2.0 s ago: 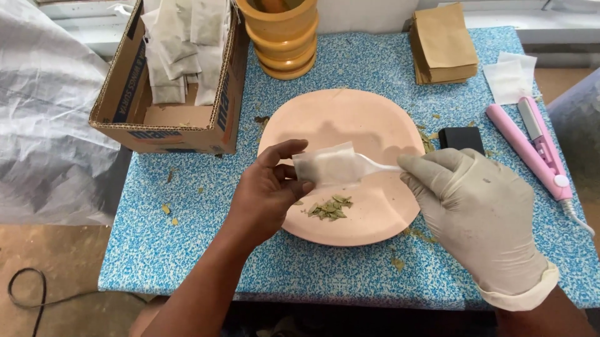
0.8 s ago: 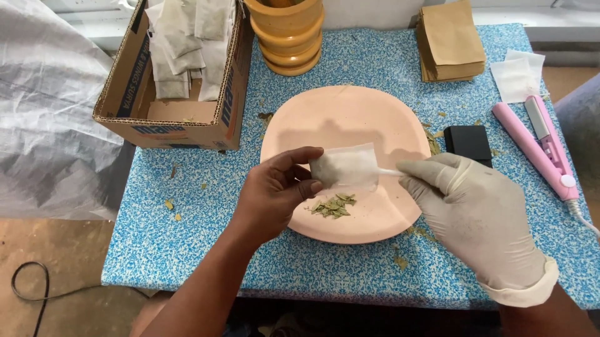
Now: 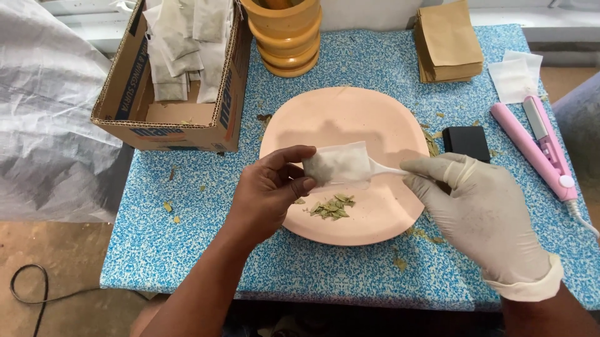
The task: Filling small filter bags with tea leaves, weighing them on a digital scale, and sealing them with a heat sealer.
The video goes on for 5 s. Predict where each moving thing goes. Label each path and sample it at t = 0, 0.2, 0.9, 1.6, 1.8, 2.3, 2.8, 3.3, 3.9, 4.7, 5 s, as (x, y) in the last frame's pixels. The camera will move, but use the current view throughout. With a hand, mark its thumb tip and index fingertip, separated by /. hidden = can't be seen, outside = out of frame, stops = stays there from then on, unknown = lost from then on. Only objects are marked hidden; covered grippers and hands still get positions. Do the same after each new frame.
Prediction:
white filter bag with tea leaves: (337, 164) (332, 162) (302, 147) (321, 159) (312, 161) (296, 155) (293, 153) (290, 152) (287, 151) (294, 156) (320, 165)
white plastic spoon: (382, 168) (385, 166) (390, 156) (376, 175) stops
left hand: (313, 185)/(314, 154) (309, 181)/(309, 153) (300, 177)/(290, 136) (319, 173)/(326, 149) (309, 171)/(316, 153) (298, 162)/(304, 140) (293, 160)/(298, 138) (291, 159)/(297, 137) (289, 159)/(296, 139) (296, 162)/(304, 142) (321, 174)/(327, 161)
right hand: (408, 179)/(402, 163) (411, 176)/(406, 162) (417, 165)/(408, 150) (371, 182)/(369, 157) (459, 136)/(450, 116) (495, 150)/(469, 127) (497, 147)/(470, 121) (496, 146)/(469, 122) (510, 155)/(490, 134) (501, 164)/(490, 137) (445, 167)/(425, 145)

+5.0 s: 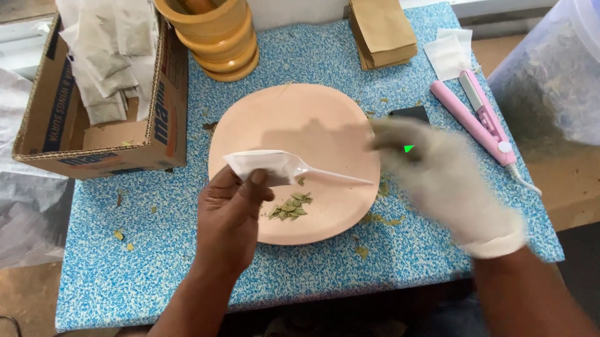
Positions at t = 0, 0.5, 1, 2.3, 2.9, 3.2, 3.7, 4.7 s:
white filter bag with tea leaves: (264, 167) (305, 175) (415, 110) (414, 118) (414, 118) (414, 118) (414, 116) (225, 170)
left hand: (262, 177)/(268, 162) (300, 198)/(300, 189) (262, 187)/(265, 164) (260, 187)/(263, 165) (259, 188)/(263, 166) (259, 184)/(263, 165) (261, 182)/(265, 163) (247, 187)/(239, 156)
right hand: (381, 152)/(361, 132) (316, 187)/(307, 172) (426, 121)/(429, 99) (461, 93)/(459, 88) (437, 88)/(435, 67) (428, 98)/(421, 80) (439, 85)/(430, 63) (449, 121)/(432, 121)

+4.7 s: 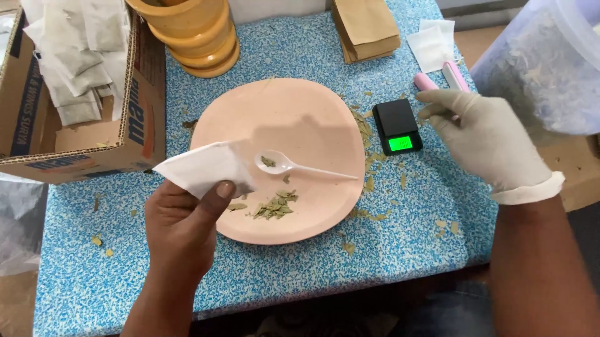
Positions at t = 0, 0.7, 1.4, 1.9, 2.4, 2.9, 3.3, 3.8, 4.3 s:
white filter bag with tea leaves: (206, 170) (209, 173) (205, 173) (208, 173) (208, 174) (215, 176) (252, 177) (276, 189) (278, 185)
left hand: (229, 188)/(220, 156) (231, 190)/(223, 159) (228, 191)/(219, 157) (232, 190)/(223, 158) (230, 191)/(221, 159) (237, 192)/(234, 163) (269, 196)/(271, 179) (289, 205)/(287, 176) (293, 201)/(290, 173)
right hand: (433, 114)/(416, 115) (429, 123)/(392, 103) (435, 121)/(415, 103) (435, 131)/(415, 115) (428, 131)/(410, 112) (410, 135)/(392, 116) (300, 196)/(291, 176) (304, 187)/(301, 159) (310, 187)/(312, 160)

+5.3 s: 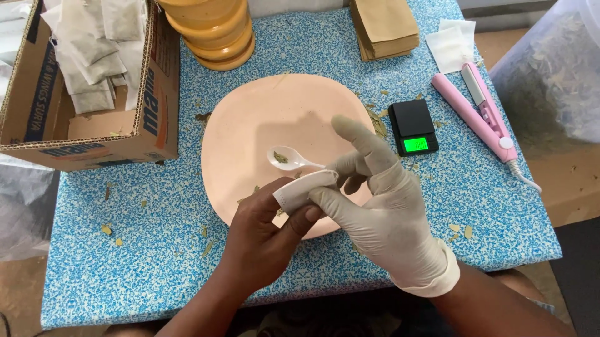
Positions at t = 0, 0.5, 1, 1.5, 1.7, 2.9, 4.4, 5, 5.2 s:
white filter bag with tea leaves: (306, 190) (291, 185) (297, 165) (405, 97) (416, 99) (415, 107) stops
left hand: (319, 207)/(325, 178) (292, 190)/(301, 182) (288, 187)/(284, 166) (269, 184)/(266, 161) (270, 184)/(269, 161) (267, 185)/(266, 162) (268, 186)/(268, 164) (267, 185)/(267, 163) (264, 182)/(265, 161)
right hand: (313, 191)/(339, 121) (315, 195)/(323, 146) (323, 184)/(326, 149) (420, 112)/(429, 86) (428, 113)/(436, 90) (437, 83)/(443, 98) (437, 82)/(441, 104) (439, 81)/(456, 74) (439, 81)/(427, 61)

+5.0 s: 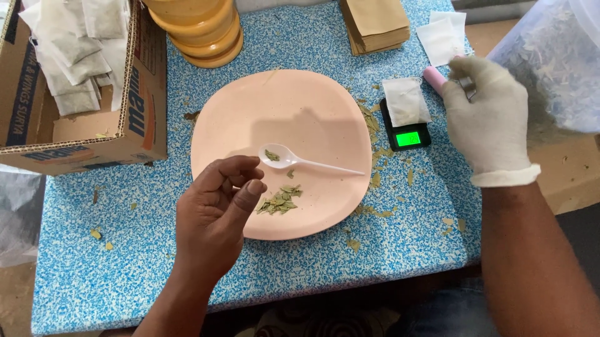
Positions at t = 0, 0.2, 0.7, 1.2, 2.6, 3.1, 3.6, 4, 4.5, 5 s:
white filter bag with tea leaves: (406, 101) (406, 101) (407, 102) (301, 165) (264, 161) (285, 181) (285, 182) (285, 182) (278, 177) (286, 161)
pink heat sealer: (442, 80) (442, 80) (442, 80) (442, 80) (320, 148) (307, 170) (306, 170) (304, 170) (307, 171) (321, 159)
left hand: (258, 185)/(258, 162) (255, 182)/(255, 160) (242, 179)/(243, 156) (258, 184)/(259, 146) (250, 160)/(253, 148) (275, 174)/(278, 161) (275, 176)/(278, 161) (274, 175)/(279, 160) (274, 178)/(271, 159) (215, 165)/(211, 152)
right hand: (430, 75)/(447, 67) (430, 74)/(418, 54) (419, 82)/(392, 63) (311, 148)/(304, 102) (330, 179)/(293, 100) (319, 193)/(319, 144) (319, 191)/(318, 147) (318, 190)/(315, 149) (321, 186)/(319, 151) (334, 174)/(333, 137)

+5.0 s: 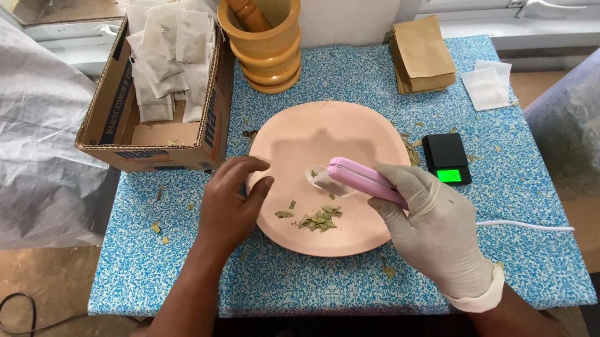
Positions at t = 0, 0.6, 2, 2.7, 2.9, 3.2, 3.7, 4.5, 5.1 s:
white filter bag with tea leaves: (336, 183) (338, 178) (339, 173) (339, 174) (338, 175) (337, 176) (337, 177) (339, 175) (342, 167)
pink heat sealer: (375, 185) (377, 180) (380, 176) (378, 176) (377, 177) (376, 178) (375, 179) (380, 177) (382, 169)
peach plastic plate: (329, 179) (329, 179) (329, 179) (329, 179) (329, 179) (329, 179) (329, 179) (328, 179) (330, 167)
left hand: (269, 179)/(267, 167) (281, 180)/(282, 172) (279, 177)/(280, 171) (278, 176)/(280, 172) (279, 176)/(280, 172) (279, 177)/(280, 171) (279, 177)/(280, 171) (326, 272)/(322, 219) (329, 251)/(320, 209)
right hand: (378, 200)/(381, 167) (378, 195)/(383, 164) (381, 189)/(384, 159) (380, 189)/(384, 161) (378, 191)/(382, 161) (377, 192)/(383, 162) (377, 193)/(381, 163) (379, 190)/(385, 163) (378, 181)/(383, 153)

